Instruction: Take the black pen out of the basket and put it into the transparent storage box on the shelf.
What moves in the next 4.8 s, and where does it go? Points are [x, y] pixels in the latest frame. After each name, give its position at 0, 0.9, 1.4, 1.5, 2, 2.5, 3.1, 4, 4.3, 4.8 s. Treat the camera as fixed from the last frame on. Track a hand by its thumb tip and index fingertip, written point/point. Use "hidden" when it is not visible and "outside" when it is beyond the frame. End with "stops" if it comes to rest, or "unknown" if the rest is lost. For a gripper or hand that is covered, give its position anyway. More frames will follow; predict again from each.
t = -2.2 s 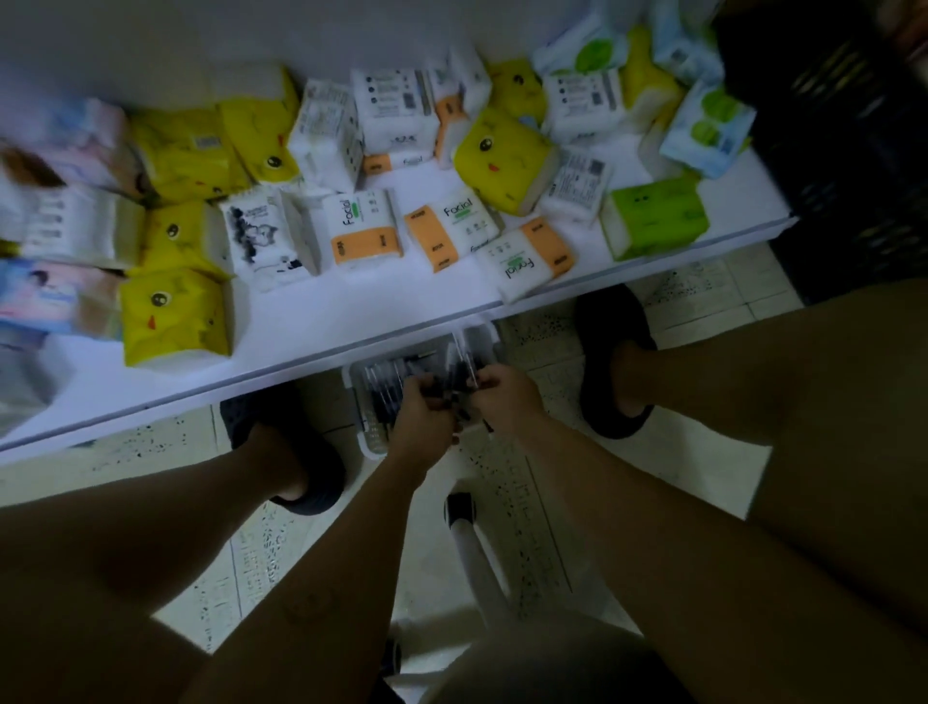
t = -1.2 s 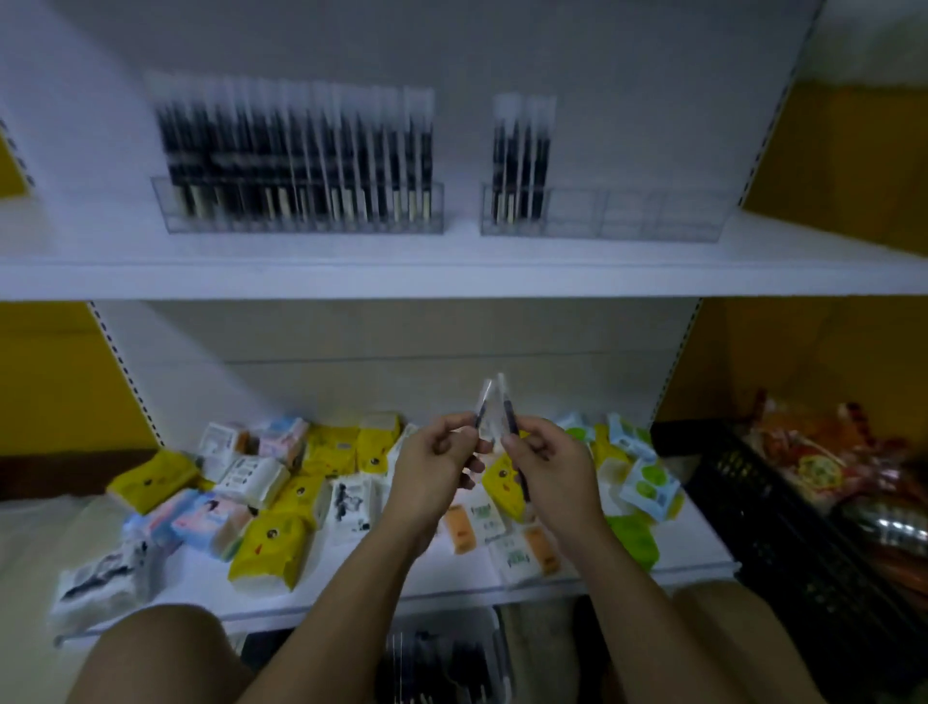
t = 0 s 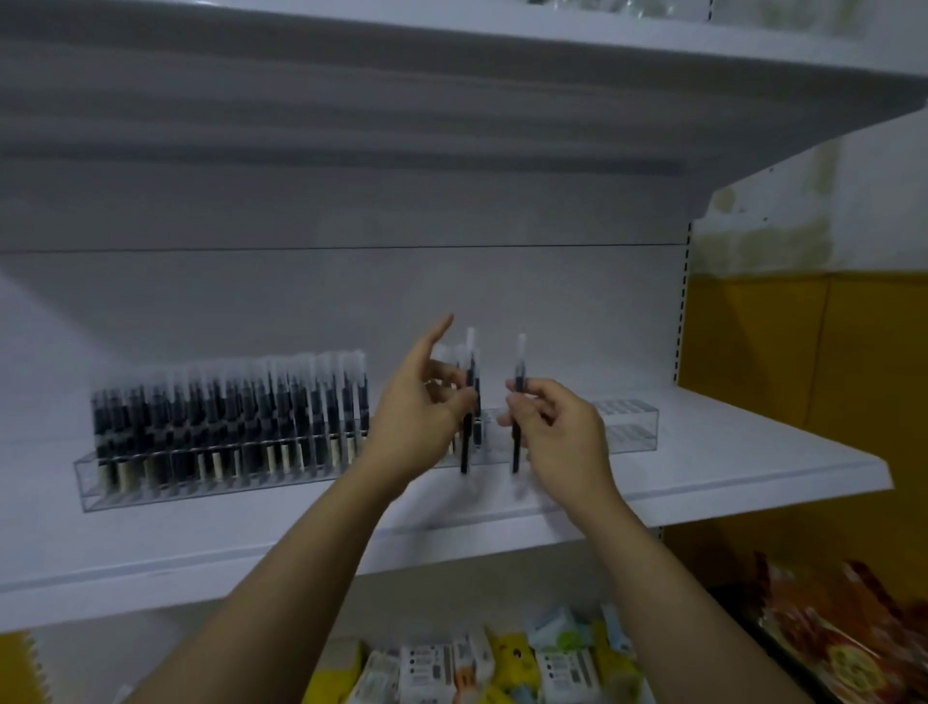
black pen with clear cap: [468, 402] [466, 366] [461, 376] [461, 384] [463, 403] [461, 400] [453, 414] hidden hidden hidden
black pen with clear cap: [518, 404] [488, 360] [477, 397] [476, 398] [477, 400] [475, 399] [470, 413] hidden hidden hidden
left hand: [470, 386]/[449, 310] [473, 349]/[469, 296] [464, 348]/[461, 297] [464, 355]/[462, 304] [471, 368]/[465, 341] [464, 384]/[457, 332] [449, 487]/[442, 432] outside outside outside
right hand: [510, 393]/[504, 390] [482, 347]/[491, 339] [472, 389]/[479, 381] [472, 393]/[480, 386] [474, 398]/[480, 389] [470, 404]/[480, 387] [468, 492]/[485, 441] outside outside outside

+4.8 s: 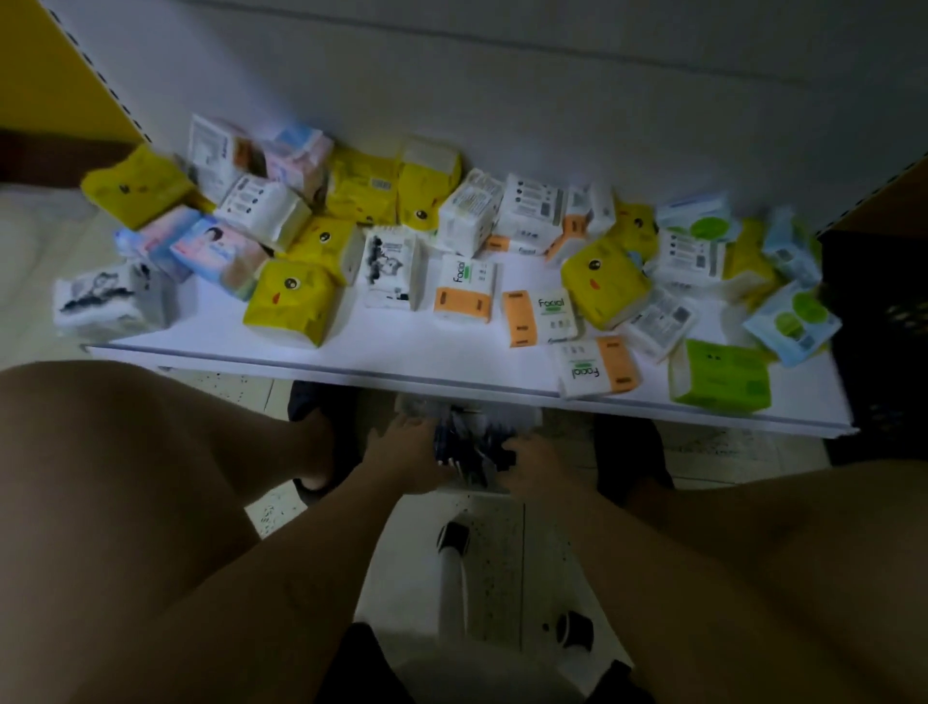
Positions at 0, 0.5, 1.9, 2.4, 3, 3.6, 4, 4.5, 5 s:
black pen with clear cap: hidden hidden hidden hidden [468, 451] [471, 466] [546, 379] [852, 80] hidden
black pen with clear cap: hidden hidden [499, 470] [513, 488] [505, 483] [528, 469] [608, 400] outside hidden
left hand: [458, 469]/[445, 419] [469, 467]/[444, 422] [489, 477]/[480, 478] [495, 480]/[483, 485] [481, 475]/[491, 478] [478, 470]/[490, 477] [531, 405]/[556, 410] [856, 117]/[900, 109] unknown
right hand: [497, 472]/[506, 467] [480, 488]/[484, 483] [515, 480]/[504, 483] [527, 496]/[516, 483] [507, 484]/[502, 481] [522, 495]/[522, 483] [615, 401]/[597, 393] outside/[900, 166] unknown

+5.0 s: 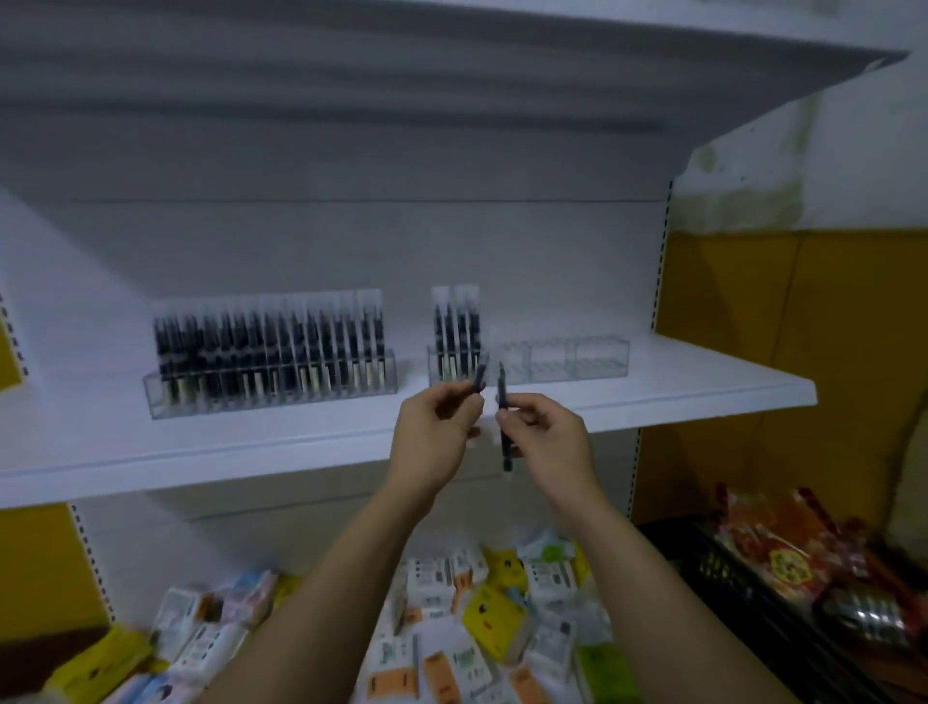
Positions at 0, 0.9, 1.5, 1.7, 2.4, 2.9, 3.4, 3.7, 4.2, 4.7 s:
black pen with clear cap: [476, 392] [501, 274] [488, 299] [483, 300] [485, 325] stops
black pen with clear cap: [503, 409] [504, 299] [502, 301] [497, 310] [497, 319] [495, 328] stops
left hand: [474, 395]/[477, 386] [510, 271]/[513, 206] [496, 289]/[497, 245] [492, 286]/[491, 244] [494, 290]/[482, 268] [497, 297]/[482, 277] [484, 319]/[476, 277] [483, 320]/[479, 274] [484, 342]/[481, 282] [461, 561]/[449, 492]
right hand: [500, 410]/[497, 400] [502, 294]/[501, 287] [498, 307]/[500, 299] [494, 314]/[494, 307] [498, 327]/[496, 318] [496, 339]/[495, 329] [497, 337]/[496, 329] [495, 338]/[491, 327] [476, 346]/[485, 296] [470, 541]/[477, 482]

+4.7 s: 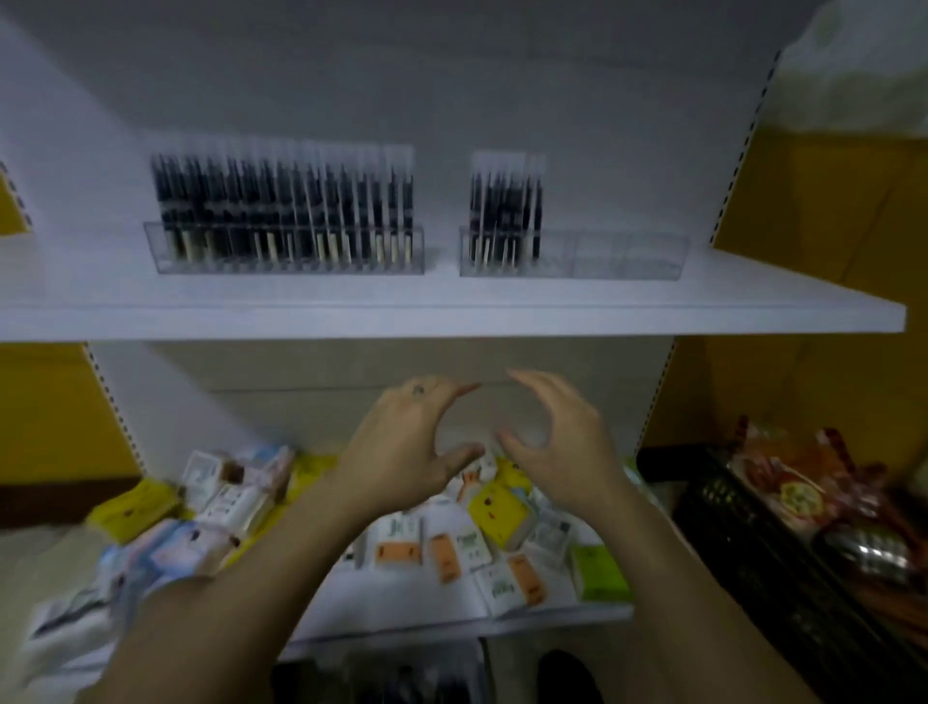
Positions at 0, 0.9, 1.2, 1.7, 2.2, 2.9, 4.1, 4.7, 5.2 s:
black pen with clear cap: hidden hidden hidden hidden hidden hidden [421, 689] [439, 632] [468, 487]
black pen with clear cap: hidden hidden hidden hidden hidden hidden outside [484, 620] [506, 481]
left hand: [486, 443]/[477, 375] [422, 691]/[410, 653] [414, 703]/[401, 703] [411, 700]/outside outside/[403, 703] outside [421, 678]/[421, 663] [443, 628]/[440, 617] [467, 471]/[471, 462]
right hand: [495, 426]/[508, 368] outside/[469, 682] outside outside outside outside outside [484, 617]/[472, 630] [500, 484]/[497, 483]

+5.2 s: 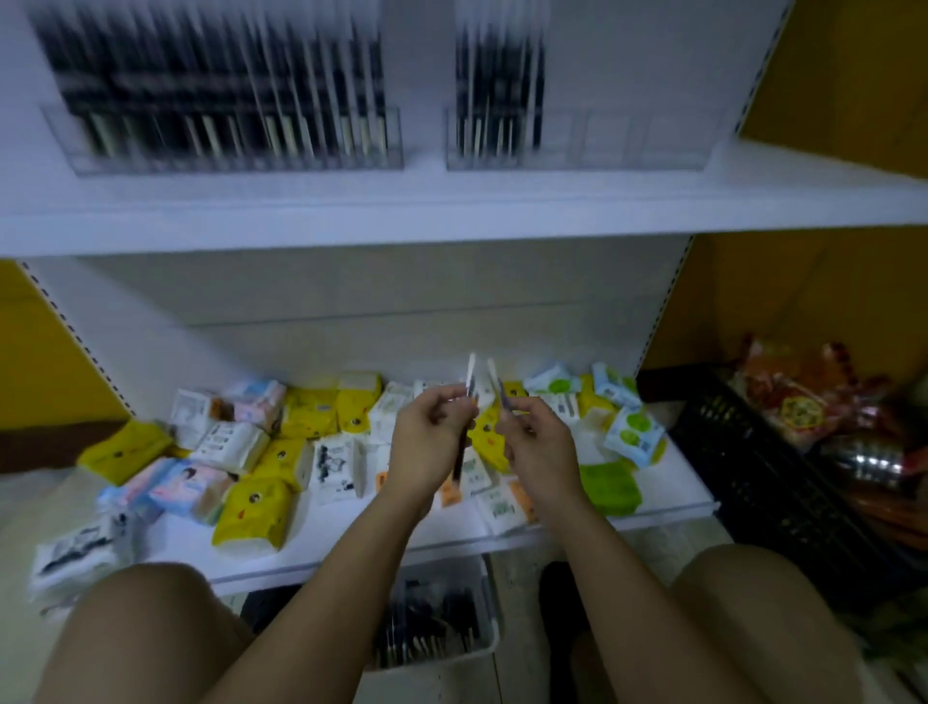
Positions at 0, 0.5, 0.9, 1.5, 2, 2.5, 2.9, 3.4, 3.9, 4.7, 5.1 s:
black pen with clear cap: [465, 417] [498, 228] [528, 80] [559, 7] [543, 55] [528, 88] [528, 93] [519, 93] [519, 93] hidden hidden
black pen with clear cap: [506, 409] [550, 226] [572, 53] [580, 2] [559, 48] [547, 86] [546, 85] [538, 86] [538, 86] hidden hidden
left hand: [464, 400]/[468, 391] [503, 197]/[502, 181] [540, 34]/outside outside [558, 9]/outside [542, 25]/outside [546, 47]/outside [543, 41]/outside [539, 71]/outside [457, 448]/[437, 377] [443, 526]/[421, 468]
right hand: [500, 412]/[497, 412] [553, 217]/[539, 217] [573, 43]/[567, 40] outside [558, 39]/[563, 28] [550, 81]/[548, 73] [549, 84]/[544, 73] [548, 84]/[560, 62] [538, 67]/outside [459, 444]/[473, 379] [446, 526]/[458, 470]

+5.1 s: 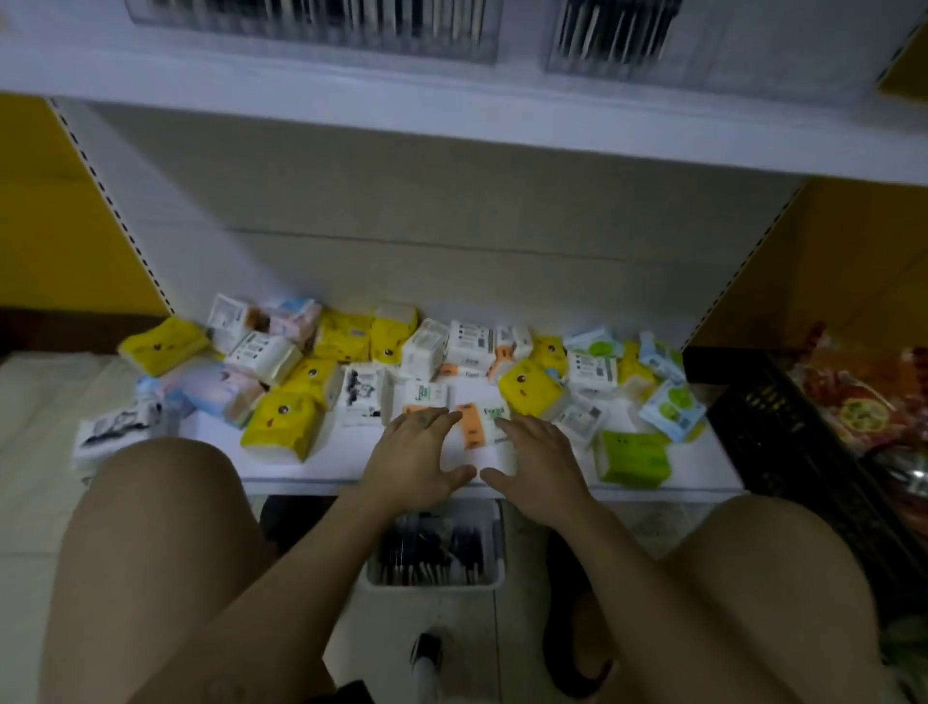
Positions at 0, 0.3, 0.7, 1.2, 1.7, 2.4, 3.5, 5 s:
black pen with clear cap: hidden hidden hidden hidden hidden hidden [441, 566] [543, 306]
black pen with clear cap: hidden hidden hidden hidden hidden hidden [483, 574] [581, 325]
left hand: [476, 464]/[459, 403] [463, 514]/[447, 467] [425, 569]/[407, 542] [436, 579]/[413, 543] [431, 569]/[411, 542] [439, 567]/[427, 557] [448, 572]/[445, 555] [538, 306]/[550, 312]
right hand: [478, 464]/[496, 411] [456, 518]/[469, 480] [489, 562]/[501, 555] [466, 570]/[469, 571] [454, 583]/[463, 592] [469, 567]/[470, 574] [482, 590]/[481, 571] [569, 329]/[570, 334]

